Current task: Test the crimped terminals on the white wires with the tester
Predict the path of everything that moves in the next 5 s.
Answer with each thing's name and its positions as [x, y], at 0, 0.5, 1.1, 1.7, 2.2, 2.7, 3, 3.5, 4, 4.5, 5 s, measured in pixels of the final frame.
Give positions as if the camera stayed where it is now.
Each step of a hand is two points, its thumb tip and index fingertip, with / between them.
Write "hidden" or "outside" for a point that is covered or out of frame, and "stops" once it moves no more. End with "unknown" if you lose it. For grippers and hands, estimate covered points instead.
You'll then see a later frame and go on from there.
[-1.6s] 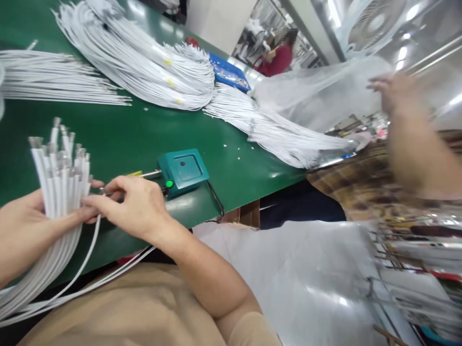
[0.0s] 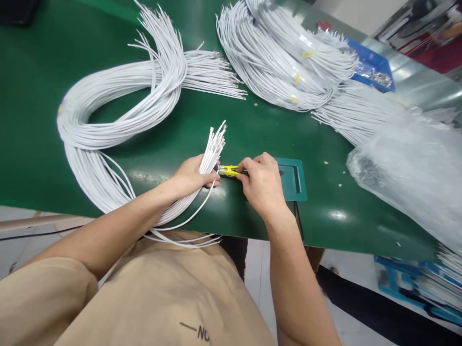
bundle of white wires with crimped terminals: [209, 161] [201, 162] [201, 174] [194, 171] [194, 172] [200, 170] [205, 164] [208, 160] [209, 161] [199, 161] [196, 165]
single white wire: [199, 208] [188, 223] hidden hidden hidden hidden hidden hidden hidden hidden hidden
single white wire: hidden hidden hidden [187, 223] [189, 220] [195, 215] [200, 213] [200, 207] [199, 206] [185, 222] hidden
left hand: [222, 176]/[219, 163] [218, 179]/[216, 166] [215, 196]/[213, 179] [213, 189]/[208, 182] [212, 189]/[207, 182] [217, 185]/[218, 167] [222, 181]/[221, 165] [222, 177]/[220, 163] [218, 177]/[218, 165] [215, 178]/[214, 162] [214, 181]/[213, 169]
right hand: [241, 170]/[238, 171] [197, 205]/[196, 210] [223, 182]/[221, 185] [218, 182]/[217, 187] [221, 172]/[214, 183] [219, 177]/[214, 181] [227, 174]/[225, 170] [242, 173]/[238, 173] [243, 169]/[238, 171] [192, 208]/[193, 215] [187, 225]/[192, 233]

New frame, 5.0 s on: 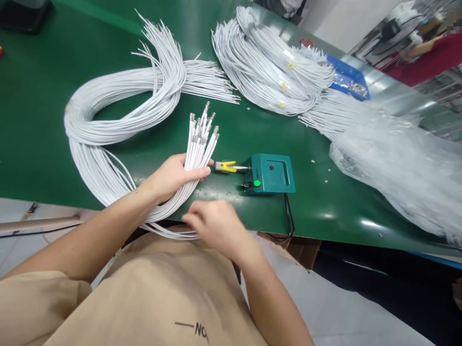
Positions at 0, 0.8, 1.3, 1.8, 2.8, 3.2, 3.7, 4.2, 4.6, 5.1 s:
bundle of white wires with crimped terminals: [196, 158] [197, 159] [198, 162] [198, 162] [205, 158] [206, 158] [198, 155] [198, 165] [195, 163] [193, 165]
single white wire: hidden [193, 205] [195, 206] [196, 206] [200, 203] [199, 204] [189, 215] hidden hidden hidden
left hand: [213, 171]/[211, 162] [215, 175]/[210, 168] [217, 176]/[211, 171] [214, 177]/[209, 172] [219, 172]/[217, 160] [215, 173]/[216, 161] [214, 169]/[212, 156] [213, 182]/[211, 170] [214, 180]/[209, 172] [212, 181]/[205, 174]
right hand: [188, 212]/[192, 220] [212, 164]/[216, 166] [225, 155]/[215, 161] [222, 161]/[215, 166] [237, 168]/[233, 169] [239, 165]/[234, 167] [192, 197]/[193, 202] [210, 182]/[213, 193] [212, 170]/[212, 175] [216, 171]/[212, 174]

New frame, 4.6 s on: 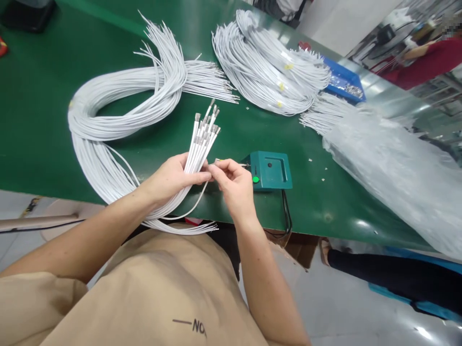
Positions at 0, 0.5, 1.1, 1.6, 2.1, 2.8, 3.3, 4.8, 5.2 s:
bundle of white wires with crimped terminals: [196, 159] [193, 160] [195, 162] [198, 162] [202, 157] [206, 154] [200, 153] [196, 159] [199, 162]
left hand: [214, 174]/[209, 167] [212, 176]/[205, 169] [212, 177]/[206, 172] [214, 176]/[215, 159] [217, 171]/[216, 159] [214, 169]/[215, 158] [215, 167]/[213, 155] [214, 175]/[208, 171] [217, 179]/[212, 176]
right hand: [212, 164]/[212, 170] [216, 166]/[212, 169] [221, 157]/[215, 171] [216, 167]/[214, 170] [234, 161]/[229, 159] [240, 162]/[232, 164] [194, 193]/[194, 199] [219, 164]/[218, 171] [220, 158]/[218, 171]

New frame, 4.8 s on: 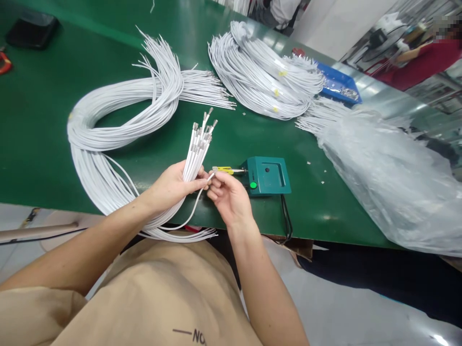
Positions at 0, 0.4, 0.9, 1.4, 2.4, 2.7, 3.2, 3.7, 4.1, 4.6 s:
bundle of white wires with crimped terminals: [193, 166] [196, 170] [194, 168] [196, 166] [203, 162] [197, 160] [194, 165] [190, 165] [189, 166] [190, 170]
left hand: [211, 182]/[206, 178] [214, 186]/[209, 183] [211, 182]/[209, 174] [212, 179]/[215, 166] [212, 176]/[212, 173] [210, 174]/[210, 163] [209, 179]/[209, 173] [209, 182]/[203, 176] [208, 181]/[201, 177] [210, 186]/[203, 182]
right hand: [216, 171]/[215, 178] [216, 165]/[215, 178] [217, 172]/[213, 173] [216, 175]/[213, 175] [230, 168]/[226, 165] [199, 196]/[197, 200] [193, 210]/[198, 223] [205, 172]/[208, 176] [211, 171]/[209, 176] [212, 165]/[210, 177]

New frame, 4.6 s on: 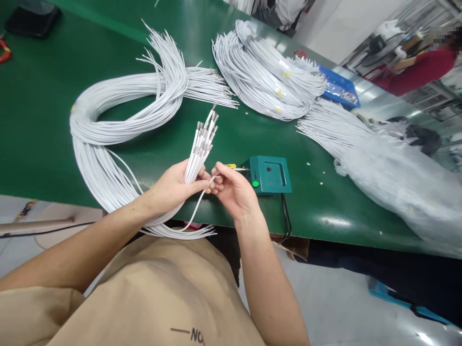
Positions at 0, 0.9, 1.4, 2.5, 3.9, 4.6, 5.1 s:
bundle of white wires with crimped terminals: [195, 166] [202, 162] [205, 158] [199, 160] [199, 166] [201, 166] [205, 162]
single white wire: [196, 209] [200, 207] [200, 203] [176, 212] hidden hidden hidden
left hand: [214, 182]/[207, 179] [216, 176]/[217, 163] [216, 171]/[216, 161] [213, 174]/[212, 169] [216, 182]/[208, 176] [216, 179]/[216, 163] [219, 176]/[219, 164]
right hand: [217, 162]/[214, 174] [230, 167]/[227, 161] [233, 169]/[227, 167] [183, 221]/[187, 228] [220, 159]/[215, 171] [219, 169]/[214, 173] [235, 165]/[231, 164]

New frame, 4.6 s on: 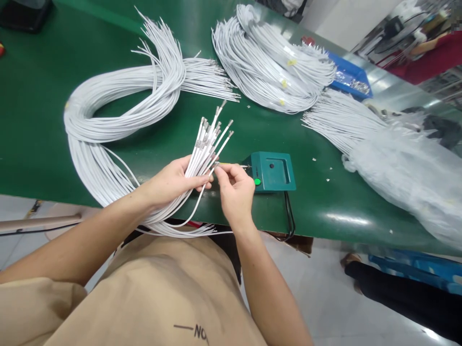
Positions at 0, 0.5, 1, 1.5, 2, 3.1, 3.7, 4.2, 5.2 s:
left hand: [215, 178]/[215, 160] [219, 173]/[219, 161] [216, 171]/[215, 158] [215, 171]/[213, 159] [212, 173]/[212, 168] [215, 175]/[207, 171] [214, 178]/[207, 174] [215, 178]/[216, 161] [217, 170]/[214, 161]
right hand: [218, 167]/[213, 171] [236, 162]/[232, 161] [240, 164]/[234, 167] [218, 172]/[216, 174] [190, 216]/[193, 222] [222, 161]/[214, 165] [224, 162]/[215, 165] [219, 170]/[212, 173] [241, 162]/[232, 165]

